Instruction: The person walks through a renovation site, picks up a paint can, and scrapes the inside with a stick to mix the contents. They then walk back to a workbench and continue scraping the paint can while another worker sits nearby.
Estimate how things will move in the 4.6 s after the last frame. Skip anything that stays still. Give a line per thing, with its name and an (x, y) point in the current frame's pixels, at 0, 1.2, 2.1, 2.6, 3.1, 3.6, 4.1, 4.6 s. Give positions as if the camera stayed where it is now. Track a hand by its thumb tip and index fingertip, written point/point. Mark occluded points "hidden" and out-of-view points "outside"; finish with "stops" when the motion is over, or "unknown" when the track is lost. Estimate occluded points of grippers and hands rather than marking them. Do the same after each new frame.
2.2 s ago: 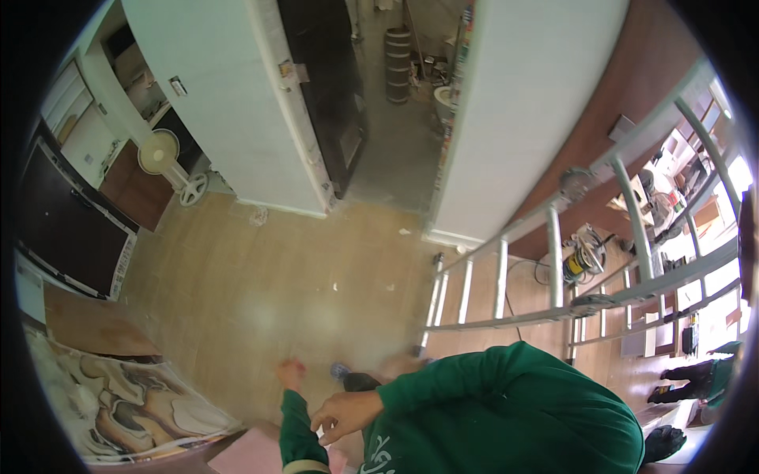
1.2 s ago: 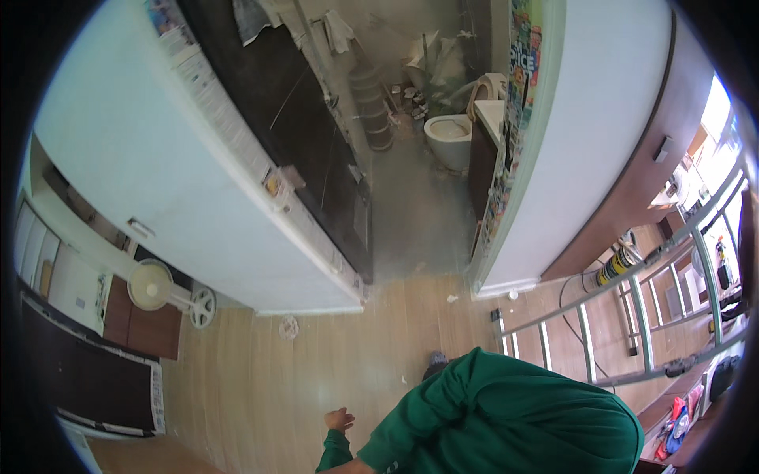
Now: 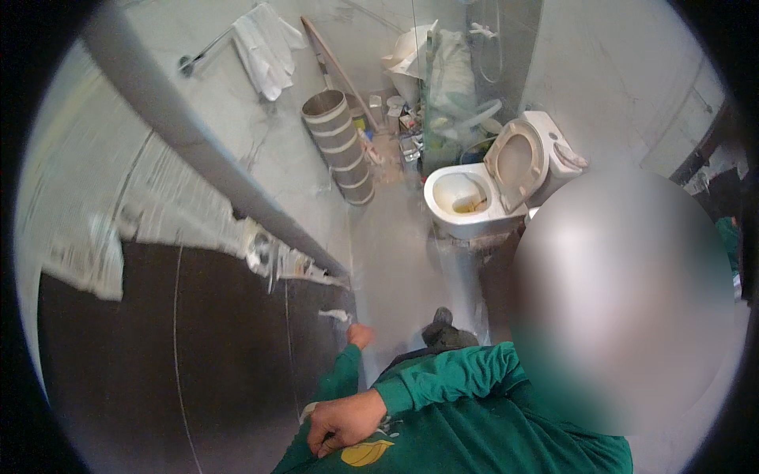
rectangular metal paint can with cut-open lid: (376, 107) (376, 107) (373, 103) (374, 104) (370, 84) (356, 61) (335, 28) (324, 33)
left hand: (371, 329)/(371, 334) (296, 129)/(297, 133) (282, 94)/(279, 102) (279, 91)/(279, 98) (278, 98)/(276, 106) (290, 93)/(288, 96) (305, 64)/(320, 70) (304, 71)/(319, 69)
right hand: (322, 461)/(322, 456) (368, 96)/(367, 98) (375, 117)/(380, 114) (377, 116)/(382, 115) (380, 96)/(382, 95) (370, 73)/(374, 70) (359, 32)/(363, 29) (390, 31)/(388, 27)

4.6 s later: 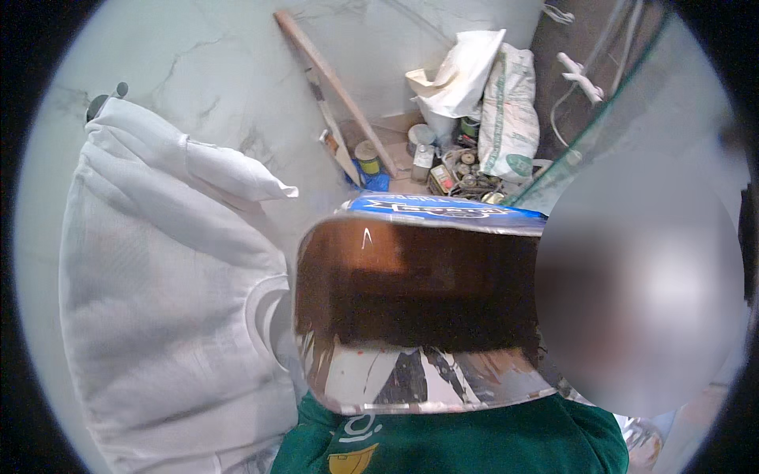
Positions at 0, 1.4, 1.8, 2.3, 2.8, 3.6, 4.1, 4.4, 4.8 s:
rectangular metal paint can with cut-open lid: (427, 302) (613, 388) (602, 363) (583, 318) (553, 290) (554, 229) (577, 223) (585, 223) (587, 233)
left hand: (323, 280)/(359, 260) (521, 327)/(529, 322) (497, 303)/(495, 307) (447, 240)/(442, 245) (461, 253)/(459, 244) (512, 264)/(547, 222) (528, 257)/(562, 207) (529, 256)/(566, 206) (531, 256)/(572, 212)
right hand: (608, 320)/(604, 275) (623, 422)/(628, 399) (611, 378)/(619, 367) (605, 366)/(608, 363) (573, 370)/(597, 359) (605, 374)/(619, 364) (613, 380)/(627, 373) (608, 378)/(622, 372) (592, 386)/(606, 382)

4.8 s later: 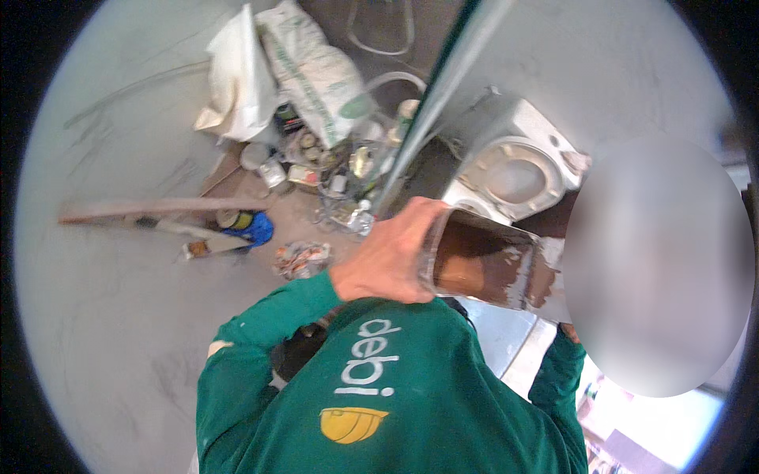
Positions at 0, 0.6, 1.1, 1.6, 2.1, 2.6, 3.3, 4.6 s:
rectangular metal paint can with cut-open lid: (480, 258) (496, 263) (502, 277) (503, 285) (538, 328) (581, 361) (606, 401) (637, 404)
left hand: (435, 287)/(449, 209) (451, 290)/(463, 225) (469, 300)/(485, 238) (482, 305)/(504, 254) (514, 337)/(541, 297) (563, 367)/(585, 341) (597, 389)/(614, 384) (633, 384)/(636, 375)
right hand: (574, 290)/(585, 274) (577, 300)/(587, 284) (568, 311)/(568, 300) (533, 325)/(542, 313) (572, 349)/(567, 349) (595, 367)/(586, 375) (606, 420)/(604, 420) (634, 427)/(636, 421)

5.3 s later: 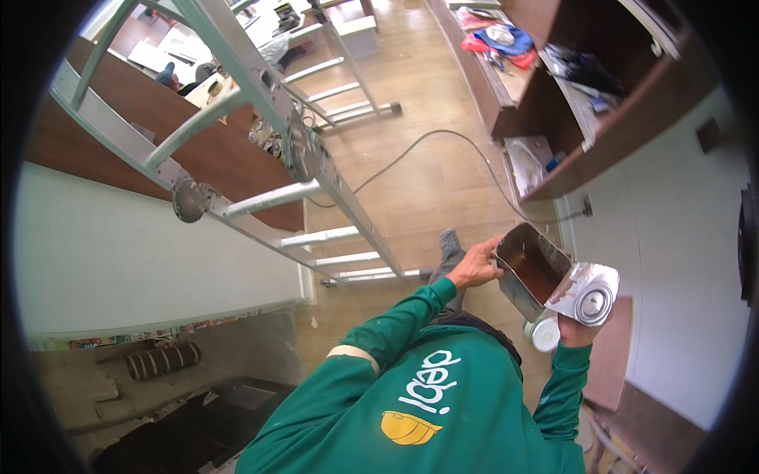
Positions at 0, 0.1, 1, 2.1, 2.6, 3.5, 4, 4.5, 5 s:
rectangular metal paint can with cut-open lid: (537, 271) (544, 244) (486, 63) (476, 34) (476, 33) (469, 19) outside outside outside
left hand: (505, 272)/(510, 237) (502, 245)/(496, 216) (410, 180)/(403, 189) (412, 188)/(411, 198) (421, 191)/(420, 200) (413, 190)/(411, 199) (410, 221)/(406, 226) (410, 201)/(409, 206) (397, 163)/(394, 170)
right hand: (592, 295)/(585, 281) (604, 258)/(593, 246) (520, 49)/(513, 46) (508, 28)/(498, 26) (508, 28)/(499, 26) (509, 26)/(501, 27) outside outside outside

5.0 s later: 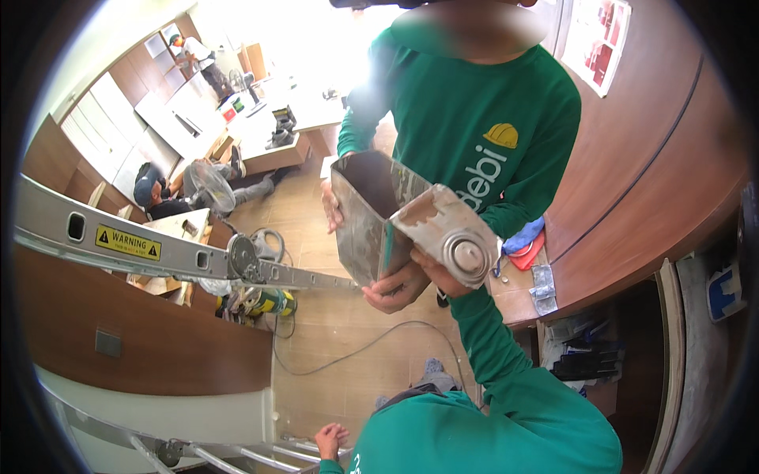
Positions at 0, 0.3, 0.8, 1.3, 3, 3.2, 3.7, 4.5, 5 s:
rectangular metal paint can with cut-open lid: (385, 218) (397, 213) (417, 234) (429, 255) (399, 336) (384, 348) (362, 394) (362, 444) (365, 425)
left hand: (338, 425)/(337, 424) (351, 442)/(353, 442) (353, 447)/(354, 447) (353, 445)/(354, 447) (396, 459)/(398, 461) (402, 466)/(403, 467) (370, 424)/(309, 406) (366, 471)/(312, 453) (365, 453)/(322, 432)
right hand: (432, 233)/(426, 227) (459, 245)/(441, 221) (534, 251)/(480, 231) (547, 265)/(495, 245) (433, 304)/(419, 303) (414, 314)/(401, 312) (452, 305)/(400, 314) (447, 353)/(406, 369) (405, 365)/(393, 355)

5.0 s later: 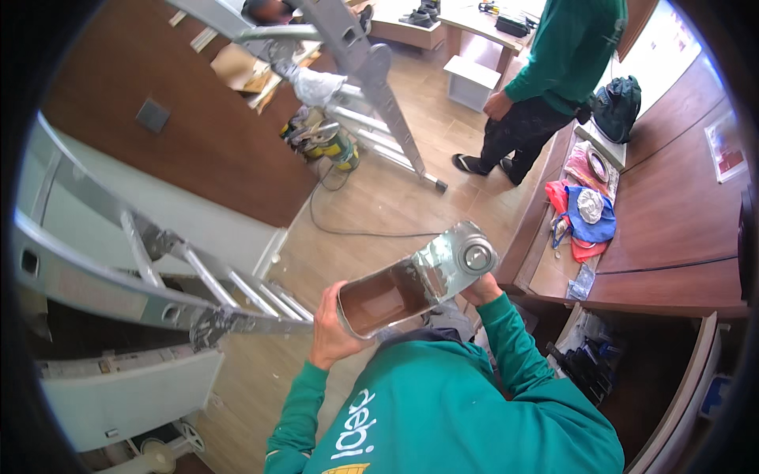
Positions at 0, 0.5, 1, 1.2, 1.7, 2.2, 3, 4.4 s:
rectangular metal paint can with cut-open lid: (391, 296) (461, 241) (511, 182) (520, 155) (503, 113) (483, 140) (465, 227) (481, 203)
flat wooden stirring stick: hidden hidden hidden hidden (324, 127) (324, 127) (324, 127) (358, 94)
left hand: (376, 326)/(349, 280) (446, 261)/(437, 207) (491, 183)/(488, 137) (502, 148)/(498, 107) (502, 116)/(479, 84) (505, 160)/(460, 140) (476, 230)/(447, 252) (500, 195)/(488, 221)
right hand: (461, 257)/(453, 241) (502, 237)/(499, 222) (565, 191)/(551, 183) (569, 168)/(565, 163) (539, 123)/(534, 112) (478, 73)/(474, 84) (357, 121)/(358, 122) (379, 98)/(377, 105)

